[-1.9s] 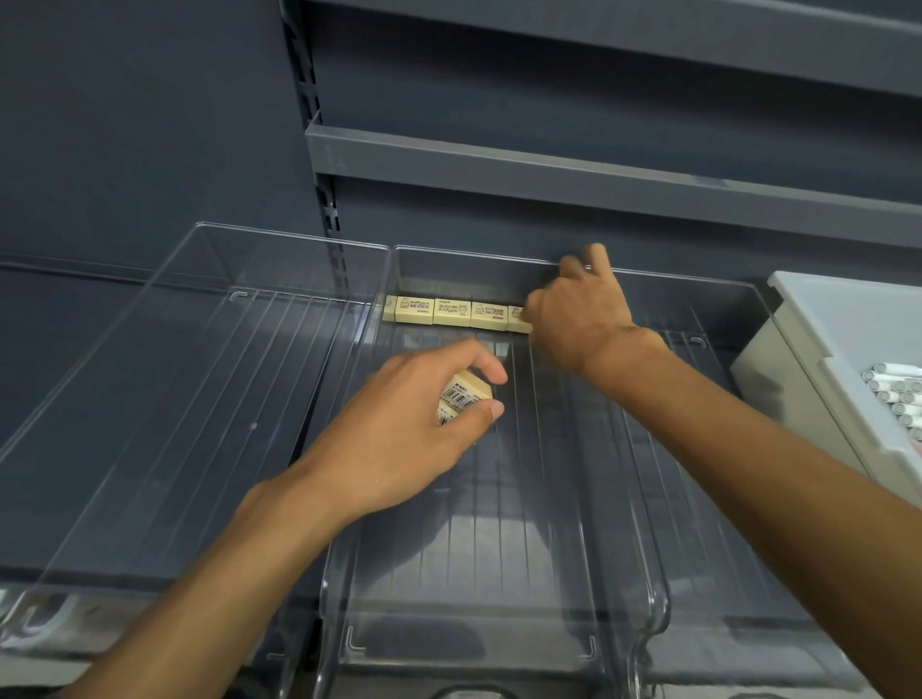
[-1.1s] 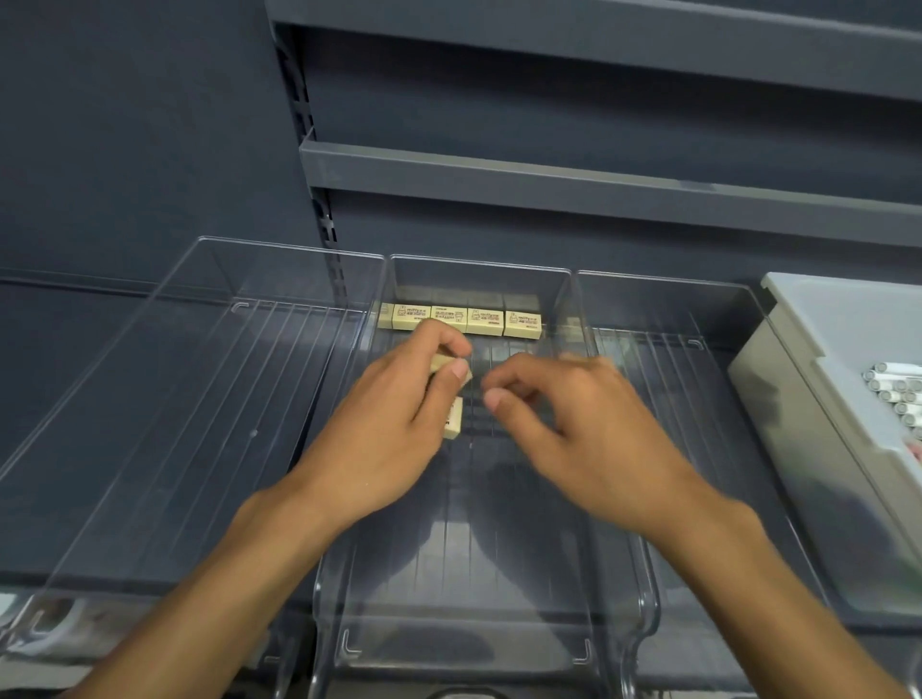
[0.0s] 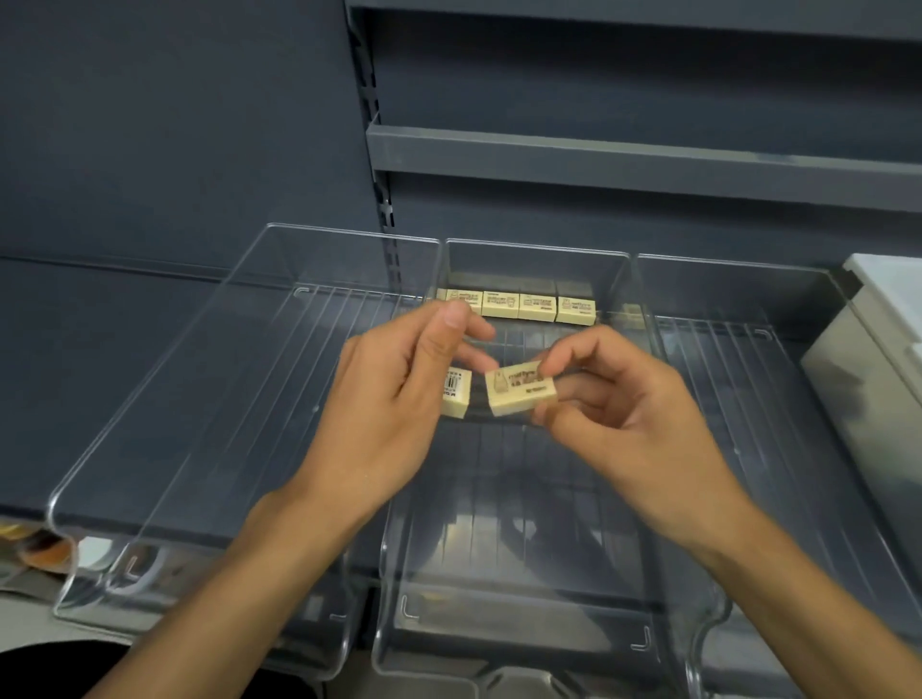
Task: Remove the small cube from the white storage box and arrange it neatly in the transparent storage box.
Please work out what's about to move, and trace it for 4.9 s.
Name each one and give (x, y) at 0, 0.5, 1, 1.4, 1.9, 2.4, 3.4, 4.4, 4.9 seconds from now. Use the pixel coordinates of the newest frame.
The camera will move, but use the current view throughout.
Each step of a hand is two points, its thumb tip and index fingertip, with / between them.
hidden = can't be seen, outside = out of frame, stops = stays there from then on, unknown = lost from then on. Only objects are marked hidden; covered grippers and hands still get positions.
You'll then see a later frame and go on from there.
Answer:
small yellow eraser: (520, 388) (512, 406) (505, 338) (465, 308) hidden hidden (459, 318) stops
small yellow eraser: (455, 392) (442, 350) (473, 355) (446, 380) (456, 334) (479, 330) (498, 319) stops
left hand: (452, 292)/(496, 330) (465, 346)/(491, 326) (478, 344)/(505, 323) (442, 303)/(440, 374) (460, 328)/(452, 334) (477, 309)/(477, 330) (500, 383)/(504, 337) outside outside
right hand: (530, 409)/(538, 386) (520, 436)/(510, 391) (499, 348)/(495, 332) (474, 324)/(469, 301) (469, 325)/(463, 316) (478, 372)/(491, 317) (502, 326)/(515, 309) outside outside

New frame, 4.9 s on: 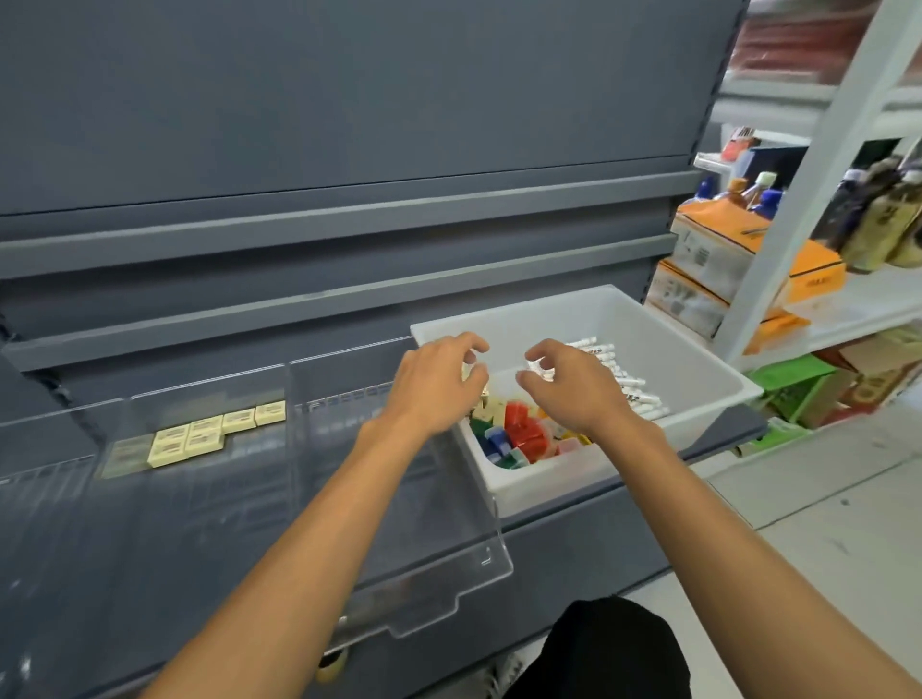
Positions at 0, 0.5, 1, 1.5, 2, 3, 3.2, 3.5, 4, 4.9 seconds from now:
small yellow eraser: hidden hidden hidden hidden hidden (312, 373) (206, 435) (169, 468) (145, 491) (217, 469)
small yellow eraser: hidden hidden hidden hidden hidden (268, 351) (155, 416) (117, 445) (99, 471) (130, 463)
small yellow eraser: hidden hidden hidden hidden hidden (261, 419) (150, 495) (112, 524) (100, 550) (127, 532)
small yellow eraser: hidden hidden hidden hidden hidden (270, 447) (164, 518) (126, 550) (110, 578) (140, 557)
left hand: (479, 363)/(487, 345) (499, 414)/(501, 370) (511, 423)/(499, 398) (509, 428)/(502, 399) (493, 409)/(502, 389) (282, 357)/(276, 361) (171, 423)/(188, 427) (130, 450)/(145, 444) (116, 474)/(129, 462) (147, 465)/(160, 464)
right hand: (517, 368)/(524, 352) (531, 373)/(525, 364) (538, 365)/(534, 361) (529, 360)/(523, 362) (523, 360)/(515, 363) (370, 339)/(353, 335) (270, 397)/(256, 395) (193, 448)/(182, 444) (131, 519)/(143, 482) (222, 483)/(213, 456)

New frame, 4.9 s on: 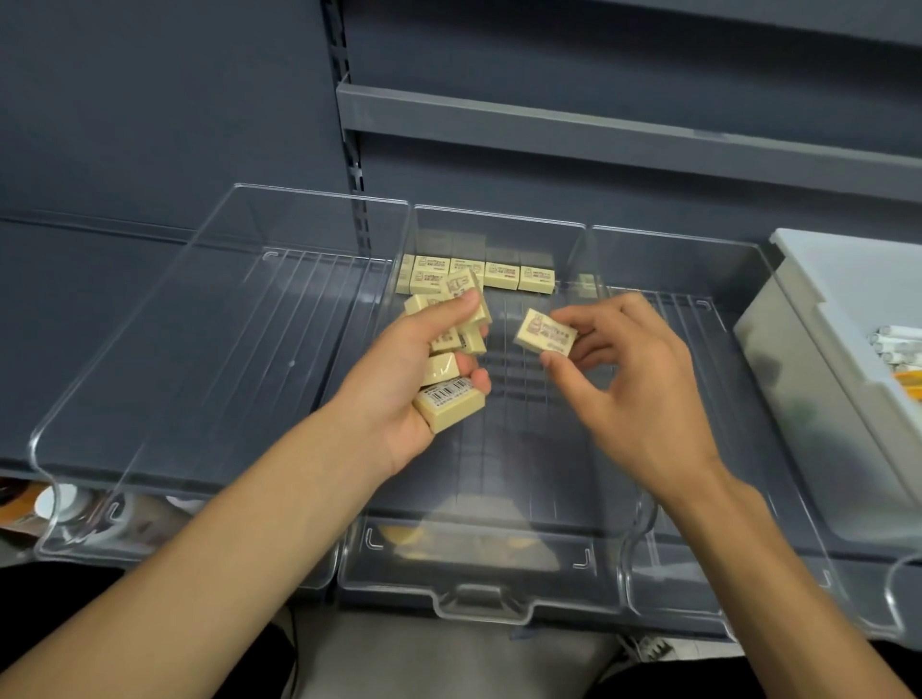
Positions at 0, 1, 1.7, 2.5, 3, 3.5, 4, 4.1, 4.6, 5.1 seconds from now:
small yellow eraser: (546, 334) (500, 287) hidden hidden hidden hidden (501, 288) stops
small yellow eraser: (462, 287) (481, 296) (493, 272) (529, 294) (533, 291) (530, 297) (561, 295) (558, 300) (546, 276) (531, 291)
small yellow eraser: hidden hidden (454, 299) (445, 298) (452, 304) (469, 323) (471, 326) (474, 330) (469, 323) (477, 330)
small yellow eraser: hidden hidden (433, 286) (416, 293) (420, 302) (438, 319) (445, 318) (451, 322) (444, 315) (454, 320)
small yellow eraser: (441, 369) (466, 369) hidden hidden hidden hidden hidden hidden hidden hidden
small yellow eraser: (449, 404) (470, 403) (452, 395) (427, 382) (430, 385) hidden hidden hidden hidden hidden
left hand: (486, 298)/(486, 302) (509, 305)/(499, 307) (498, 297)/(486, 273) (503, 309)/(494, 290) (505, 312)/(498, 297) (524, 336)/(525, 330) (517, 340)/(518, 319) (521, 343)/(521, 322) (510, 331)/(513, 314) (520, 337)/(517, 317)
right hand: (546, 354)/(546, 316) (524, 280)/(516, 282) (502, 298)/(499, 286) (543, 287)/(508, 290) (535, 300)/(522, 283) (515, 311)/(502, 255) (543, 326)/(543, 287) (545, 320)/(538, 299) (543, 278)/(538, 266) (545, 272)/(537, 270)

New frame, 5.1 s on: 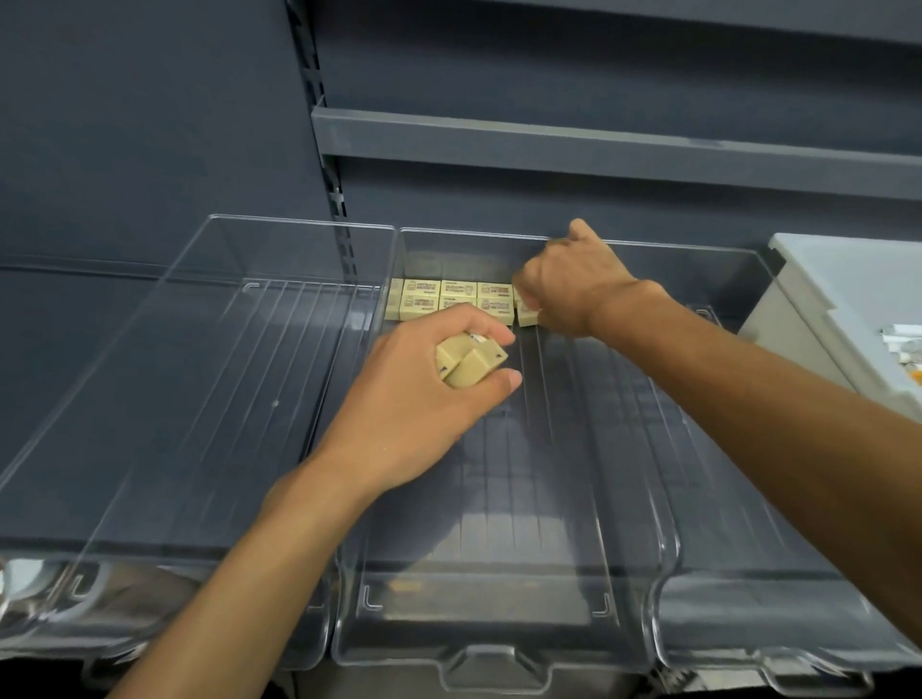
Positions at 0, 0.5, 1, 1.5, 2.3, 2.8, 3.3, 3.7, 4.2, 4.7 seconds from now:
small yellow eraser: hidden hidden hidden hidden (456, 331) (483, 323) (486, 321) (464, 336) (422, 320) hidden
small yellow eraser: (477, 363) (473, 364) (475, 363) (471, 359) (404, 322) (365, 324) (356, 330) (338, 278) (351, 310) (378, 326)
small yellow eraser: (451, 353) (448, 353) (451, 354) (447, 349) hidden hidden hidden hidden (321, 313) (349, 322)
small yellow eraser: hidden hidden hidden hidden (400, 400) (370, 388) (342, 364) (365, 354) hidden hidden
small yellow eraser: hidden hidden hidden hidden (400, 446) (386, 431) (375, 377) (368, 400) (366, 405) hidden
left hand: (524, 368)/(520, 346) (520, 369)/(517, 345) (522, 370)/(517, 345) (518, 368)/(519, 344) (468, 347)/(474, 333) (428, 301)/(422, 297) (369, 260)/(402, 274) (401, 291)/(389, 288) (402, 318)/(370, 295) (409, 338)/(387, 322)
right hand: (541, 290)/(533, 288) (547, 303)/(532, 284) (531, 282)/(528, 285) (515, 315)/(488, 317) (445, 364)/(434, 309) (483, 340)/(487, 319) (467, 350)/(473, 299) (454, 358)/(453, 321) (419, 325)/(420, 312) (421, 335)/(423, 318)

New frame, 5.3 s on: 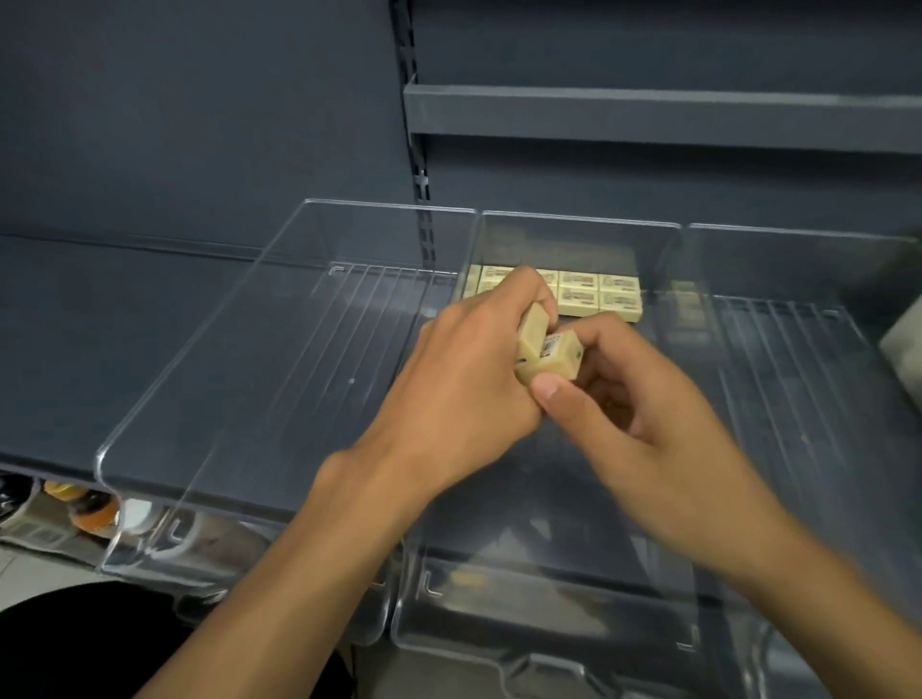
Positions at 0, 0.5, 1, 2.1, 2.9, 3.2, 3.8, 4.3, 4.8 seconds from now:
small yellow eraser: (556, 357) (601, 348) (584, 344) (551, 330) hidden hidden hidden (545, 315) (545, 315)
small yellow eraser: (532, 333) (527, 345) (512, 336) (479, 303) (490, 309) (540, 337) (592, 355) (623, 326) (592, 317)
small yellow eraser: hidden hidden hidden hidden hidden hidden (521, 384) (506, 370) (496, 356)
left hand: (550, 371)/(552, 332) (567, 361)/(560, 347) (571, 343)/(568, 333) (527, 284)/(528, 299) (538, 291)/(527, 305) (546, 357)/(562, 318) (591, 378)/(589, 366) (585, 351)/(601, 299) (574, 333)/(572, 289)
right hand: (529, 381)/(527, 374) (579, 382)/(584, 342) (610, 328)/(554, 356) (566, 335)/(573, 315) (518, 319)/(544, 309) (588, 330)/(569, 335) (595, 360)/(579, 352) (674, 310)/(623, 373) (631, 326)/(593, 345)

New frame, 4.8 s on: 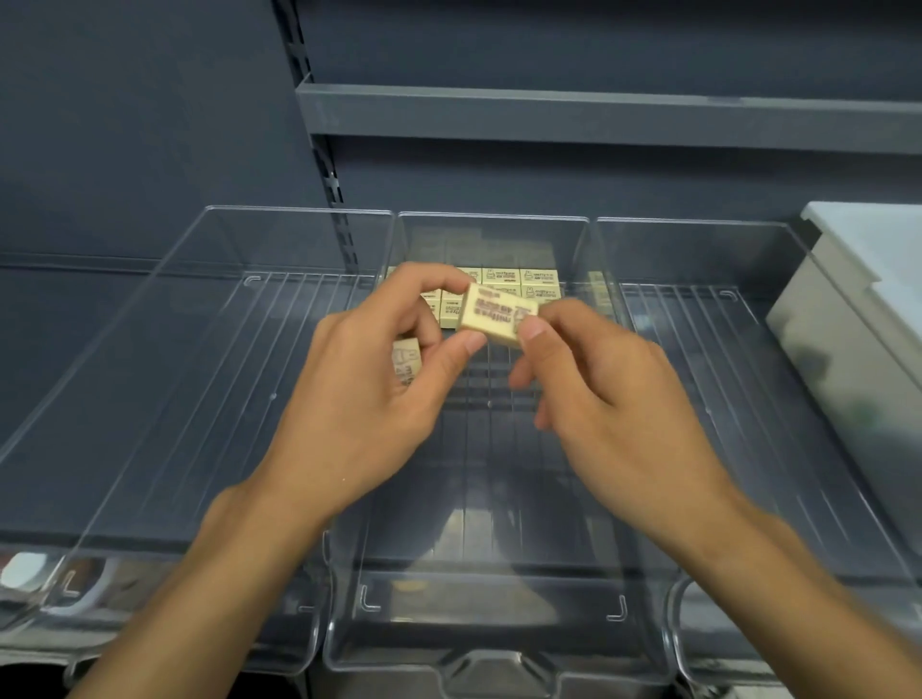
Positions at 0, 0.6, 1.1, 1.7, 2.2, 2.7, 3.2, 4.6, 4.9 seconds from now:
small yellow eraser: (498, 314) (477, 294) (503, 309) stops
small yellow eraser: (406, 360) (403, 344) (410, 341) (417, 343) (438, 376) (463, 417) (453, 428) (544, 326) (535, 335)
small yellow eraser: hidden hidden hidden hidden hidden (434, 479) (418, 427) (446, 347) (463, 382)
left hand: (481, 331)/(476, 288) (461, 310)/(465, 262) (449, 316)/(461, 313) (452, 318)/(471, 319) (473, 289)/(485, 318) (440, 273)/(494, 302) (422, 349)/(459, 329) (489, 376)/(479, 316) (515, 398)/(469, 387)
right hand: (531, 321)/(502, 342) (473, 311)/(476, 278) (528, 310)/(528, 290) (503, 306)/(511, 295) (469, 339)/(459, 313) (439, 464)/(428, 379) (436, 473)/(404, 397) (508, 358)/(519, 274) (503, 353)/(527, 302)

